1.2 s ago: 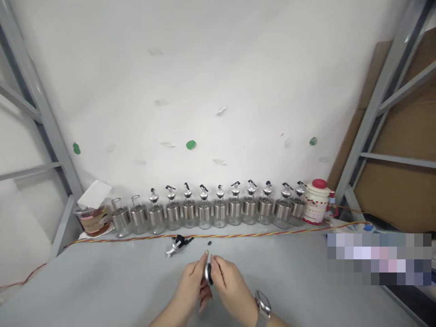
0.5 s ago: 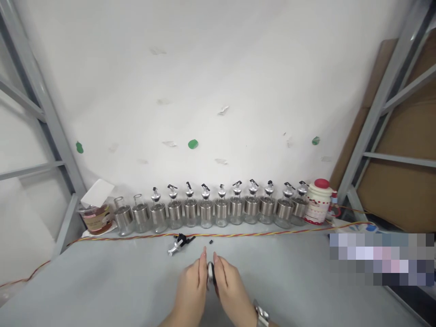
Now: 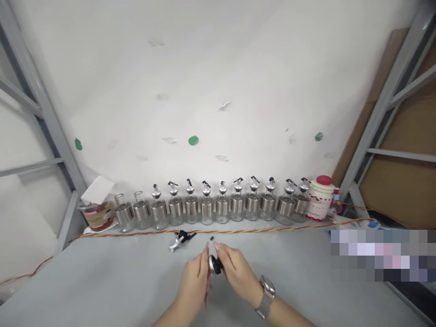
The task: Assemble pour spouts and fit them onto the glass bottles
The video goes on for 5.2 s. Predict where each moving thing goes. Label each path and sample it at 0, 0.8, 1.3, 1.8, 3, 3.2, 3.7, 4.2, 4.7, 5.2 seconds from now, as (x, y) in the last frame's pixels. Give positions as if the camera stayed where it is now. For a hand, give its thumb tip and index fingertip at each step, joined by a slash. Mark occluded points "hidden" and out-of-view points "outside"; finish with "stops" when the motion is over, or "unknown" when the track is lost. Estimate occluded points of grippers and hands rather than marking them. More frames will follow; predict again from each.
black and silver pour spout: (215, 264) (210, 267) (210, 259) (211, 265) (206, 263) (207, 259) (213, 263) (215, 266) (209, 257) (211, 258)
left hand: (206, 249)/(211, 275) (201, 252)/(208, 269) (202, 251)/(208, 260) (203, 252)/(210, 265) (205, 243)/(205, 263) (202, 239)/(208, 268) (205, 255)/(206, 261) (210, 259)/(212, 272) (207, 245)/(208, 267) (207, 242)/(214, 268)
right hand: (217, 246)/(220, 265) (213, 266)/(211, 274) (215, 247)/(212, 268) (211, 251)/(212, 268) (211, 256)/(213, 277) (216, 248)/(214, 275) (217, 253)/(219, 269) (218, 256)/(213, 271) (221, 243)/(222, 273) (214, 253)/(217, 267)

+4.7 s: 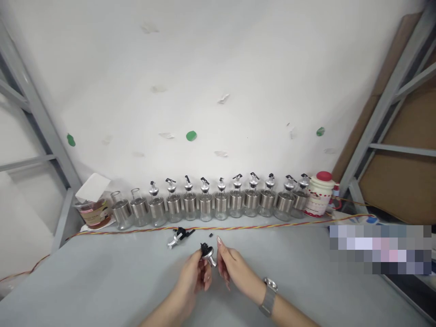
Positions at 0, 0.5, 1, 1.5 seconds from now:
black and silver pour spout: (208, 253) (209, 255) (205, 246) (199, 249)
left hand: (205, 242)/(206, 264) (205, 239)/(213, 264) (204, 242)/(208, 244) (201, 237)/(207, 243)
right hand: (219, 239)/(220, 269) (212, 250)/(216, 264) (217, 233)/(211, 229) (217, 237)/(214, 239)

